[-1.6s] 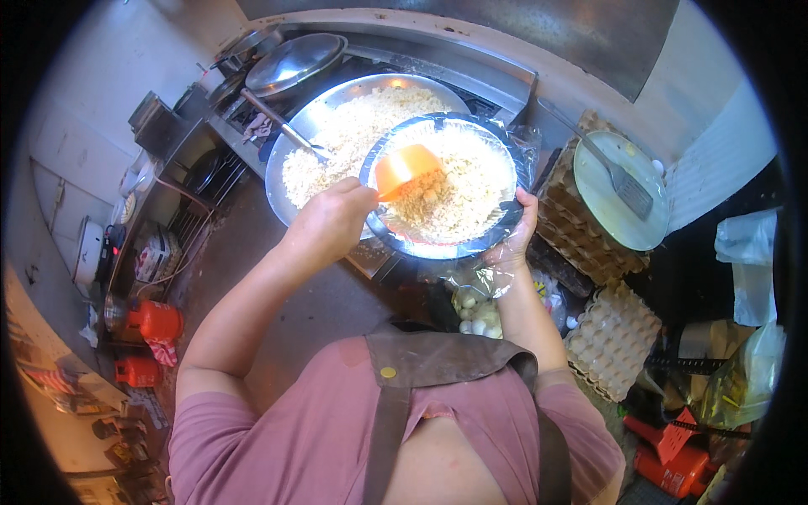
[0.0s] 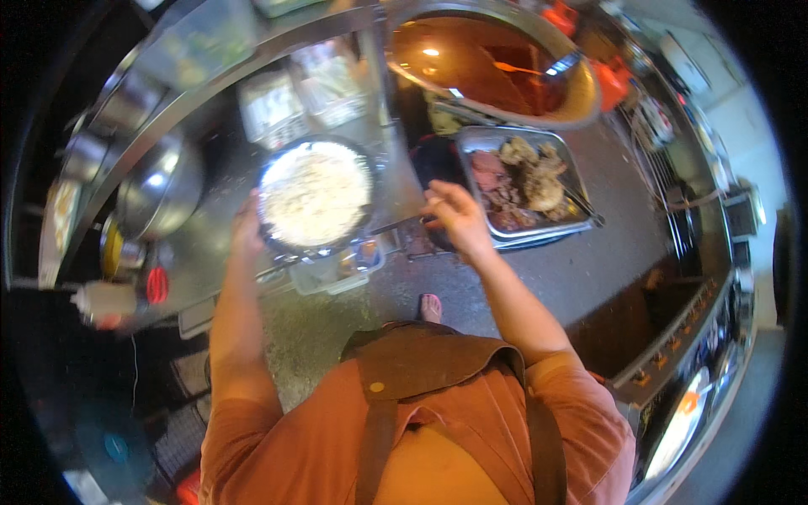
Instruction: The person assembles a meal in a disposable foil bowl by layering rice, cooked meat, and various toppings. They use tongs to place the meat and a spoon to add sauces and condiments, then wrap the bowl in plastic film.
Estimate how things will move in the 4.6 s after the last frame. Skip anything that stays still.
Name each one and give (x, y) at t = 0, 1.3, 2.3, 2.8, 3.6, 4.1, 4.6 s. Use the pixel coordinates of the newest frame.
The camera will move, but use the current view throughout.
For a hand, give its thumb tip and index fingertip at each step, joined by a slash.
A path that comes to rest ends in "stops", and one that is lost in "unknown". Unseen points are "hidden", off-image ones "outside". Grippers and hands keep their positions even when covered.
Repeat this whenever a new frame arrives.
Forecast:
foil bowl of rice: (316, 197) (295, 186) stops
metal tongs: hidden (214, 153) (115, 192) (207, 204) (262, 197) (387, 169) (395, 159)
fried egg: hidden hidden (121, 171) (231, 183) hidden hidden hidden
slices of cooked meat: hidden hidden hidden hidden hidden (433, 208) (451, 176)
left hand: (256, 193)/(263, 196) (215, 177)/(230, 169) (112, 204)/(112, 202) (186, 223)/(190, 214) (251, 218)/(253, 213) (365, 172)/(371, 163) (375, 166)/(381, 158)
right hand: (451, 196)/(448, 182) (232, 197)/(223, 178) (242, 247)/(257, 247) (327, 272)/(342, 286) (345, 203)/(348, 194) (448, 207)/(443, 198) (460, 169)/(464, 171)

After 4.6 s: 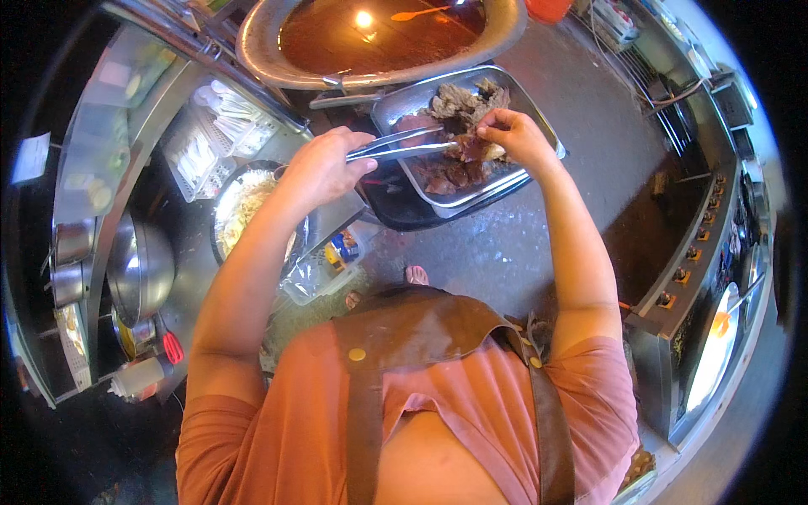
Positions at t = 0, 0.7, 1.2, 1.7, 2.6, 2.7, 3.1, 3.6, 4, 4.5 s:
metal tongs: (398, 145) (254, 223) (189, 246) (200, 272) (409, 163) (400, 157) (387, 171) (314, 193) (207, 229) (186, 232)
slices of cooked meat: (472, 146) (312, 205) (231, 257) stops
left hand: (372, 164)/(373, 147) (225, 239)/(231, 223) (188, 264)/(188, 258) (189, 291)/(185, 274) (385, 171)/(376, 165) (376, 169)/(368, 161) (361, 193)/(359, 177) (291, 222)/(291, 197) (184, 249)/(189, 233) (173, 261)/(173, 240)
right hand: (480, 134)/(482, 133) (443, 140)/(444, 139) (243, 229)/(241, 227) (253, 230)/(245, 229) (461, 179)/(461, 168) (460, 178)/(464, 165) (466, 174)/(473, 160) (409, 151)/(420, 153) (275, 216)/(268, 214) (270, 257)/(263, 244)

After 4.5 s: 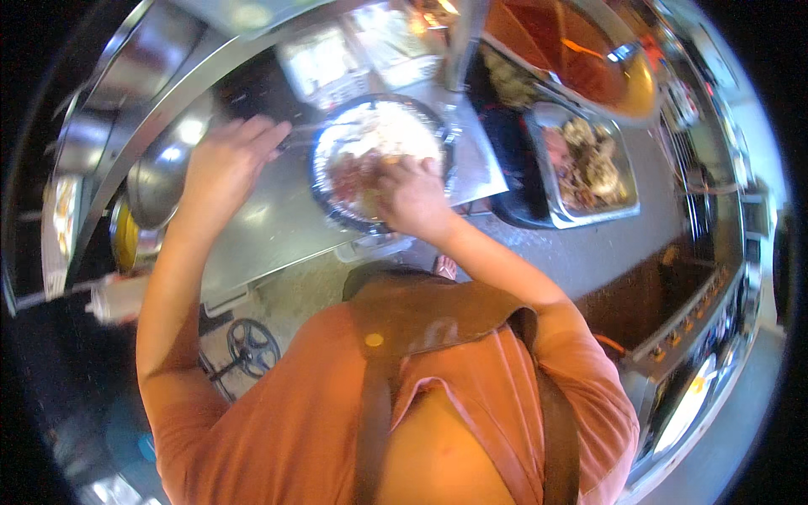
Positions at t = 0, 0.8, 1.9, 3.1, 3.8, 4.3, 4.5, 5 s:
metal tongs: (309, 131) (562, 172) (316, 223) (278, 172) (274, 165) (258, 92) (292, 35) (276, 67)
left hand: (271, 160)/(284, 133) (545, 170)/(537, 164) (296, 242)/(295, 235) (266, 230)/(249, 208) (256, 223)/(244, 190) (242, 158)/(227, 119) (274, 75)/(265, 53) (250, 121)/(238, 85)
right hand: (384, 200)/(381, 183) (584, 193)/(588, 192) (371, 200)/(369, 189) outside outside outside outside unknown

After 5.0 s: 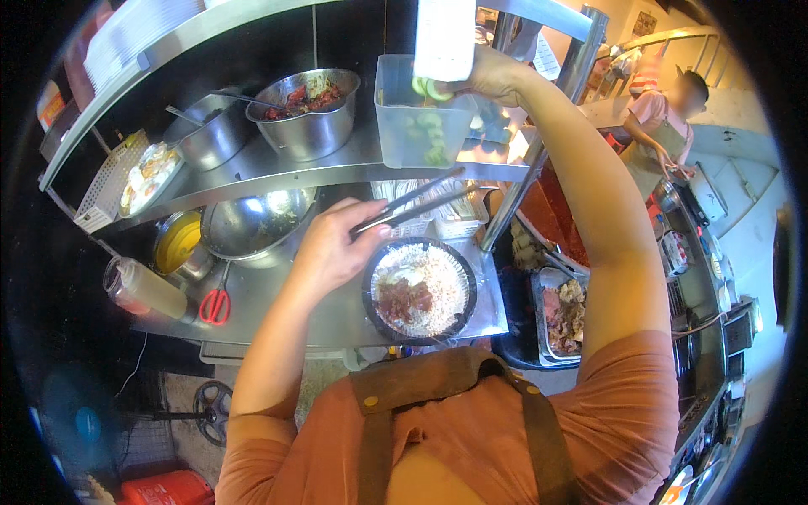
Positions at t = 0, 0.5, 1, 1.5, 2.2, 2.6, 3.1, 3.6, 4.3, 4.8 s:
metal tongs: (410, 203) (412, 257) (398, 266) (411, 270) (400, 295) (420, 293) (302, 286) (259, 300) (285, 292) (285, 292)
cucumber slices: (432, 88) (458, 231) (430, 267) (441, 270) stops
steel pot of dark topping: (208, 131) (208, 131) (208, 131) (208, 131) (208, 131) (208, 131) (208, 131) (205, 129) (230, 221) (437, 354)
long metal spoon: (184, 116) (184, 116) (184, 116) (184, 116) (184, 116) (184, 116) (184, 116) (184, 116) (196, 237) (444, 371)
left hand: (383, 229)/(380, 200) (384, 275)/(380, 266) (373, 280)/(372, 274) (391, 281)/(389, 274) (363, 320)/(355, 308) (395, 320)/(386, 304) (284, 318)/(287, 302) (247, 326)/(248, 298) (241, 298)/(234, 283) (408, 386)/(411, 377)
right hand: (434, 87)/(416, 67) (458, 234)/(451, 220) (440, 262)/(433, 255) (442, 267)/(436, 259) (595, 298)/(600, 283) (544, 213)/(548, 197) (443, 107)/(459, 93) (214, 111)/(255, 103) (282, 229)/(276, 170) (481, 362)/(475, 310)

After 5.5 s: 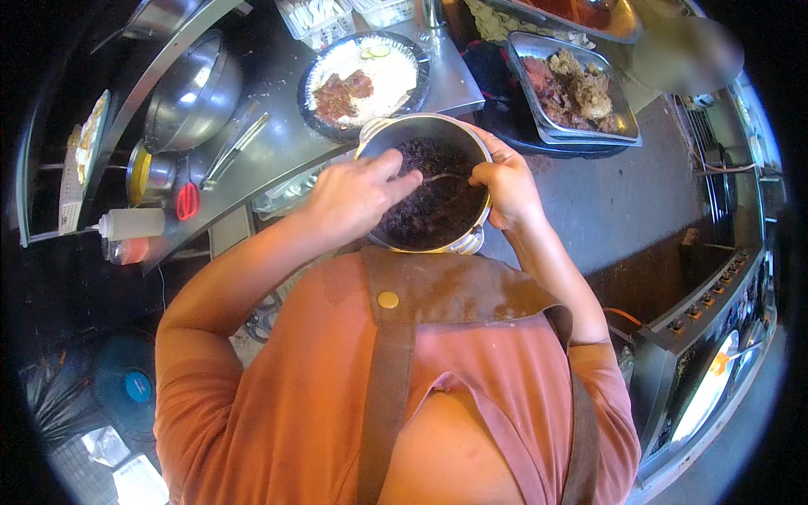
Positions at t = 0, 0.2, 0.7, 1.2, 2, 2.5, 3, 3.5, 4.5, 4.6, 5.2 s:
steel pot of dark topping: (425, 184) (420, 186) (423, 171) (427, 166) (439, 156) (433, 157) (428, 156) (430, 152) (357, 87) (283, 65) (127, 65)
long metal spoon: (436, 178) (416, 207) (379, 186) (353, 87) (373, 90) (410, 173) (388, 175) (360, 80) (364, 105) (240, 79) (103, 74)
left hand: (390, 191)/(410, 179) (368, 216)/(389, 208) (360, 191)/(376, 182) (337, 97)/(349, 87) (325, 107)/(342, 95) (375, 173)/(387, 168) (372, 174)/(388, 169) (339, 88)/(354, 80) (260, 142)/(259, 98) (169, 200)/(132, 173) (151, 228)/(119, 246)
right hand: (471, 178)/(451, 128) (466, 182)/(449, 136) (470, 172)/(460, 125) (473, 173)/(471, 128) (483, 166)/(482, 121) (474, 166)/(472, 121) (470, 165)/(469, 122) (473, 166)/(475, 119) (421, 84)/(392, 27) (341, 45)/(321, 1) (135, 43)/(141, 38)

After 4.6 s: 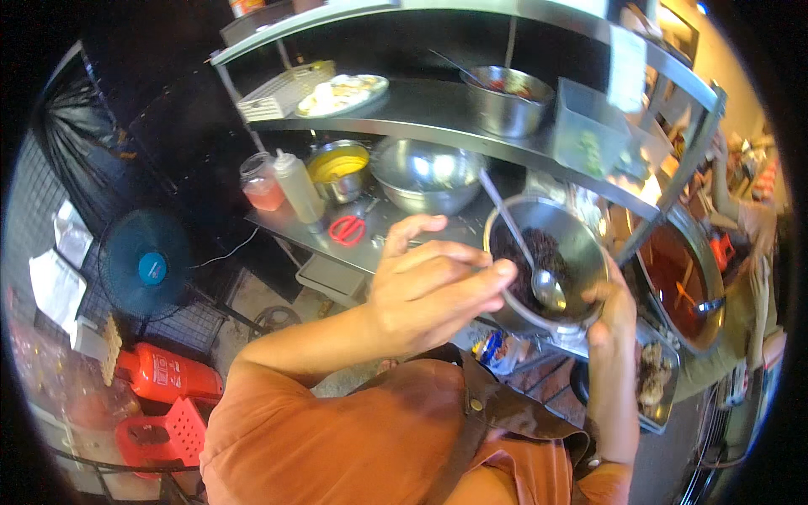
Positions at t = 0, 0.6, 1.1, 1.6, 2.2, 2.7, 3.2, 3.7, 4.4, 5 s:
steel pot of dark topping: (545, 263) (426, 92) (405, 84) stops
long metal spoon: (518, 240) (402, 67) (397, 65) (397, 65) hidden hidden hidden hidden hidden hidden
translucent squeeze bottle: (298, 188) (298, 188) (273, 176) (266, 170) stops
steel pot of yellow sauce: (340, 170) (340, 170) (340, 170) (331, 166) (343, 188) (326, 188) (421, 277) (551, 353) (563, 338) (564, 362)
small metal sauce spoon: hidden (341, 172) (341, 172) (333, 174) (314, 178) (311, 180) (390, 265) (525, 261) (541, 298) (519, 267)
left hand: (486, 304)/(510, 272) (305, 214)/(268, 187) (293, 190)/(257, 178) (359, 178)/(362, 169) (308, 184)/(308, 188) (295, 182)/(305, 181) (371, 254)/(384, 254) (491, 252)/(503, 249) (515, 270)/(530, 278) (494, 250)/(505, 254)
right hand: (589, 293)/(592, 244) (454, 90)/(457, 90) (351, 168)/(360, 157) (346, 161)/(356, 154) (364, 173)/(379, 177) (347, 191)/(357, 173) (458, 290)/(479, 260) (572, 392)/(602, 382) (583, 376)/(612, 367) (584, 397)/(606, 392)

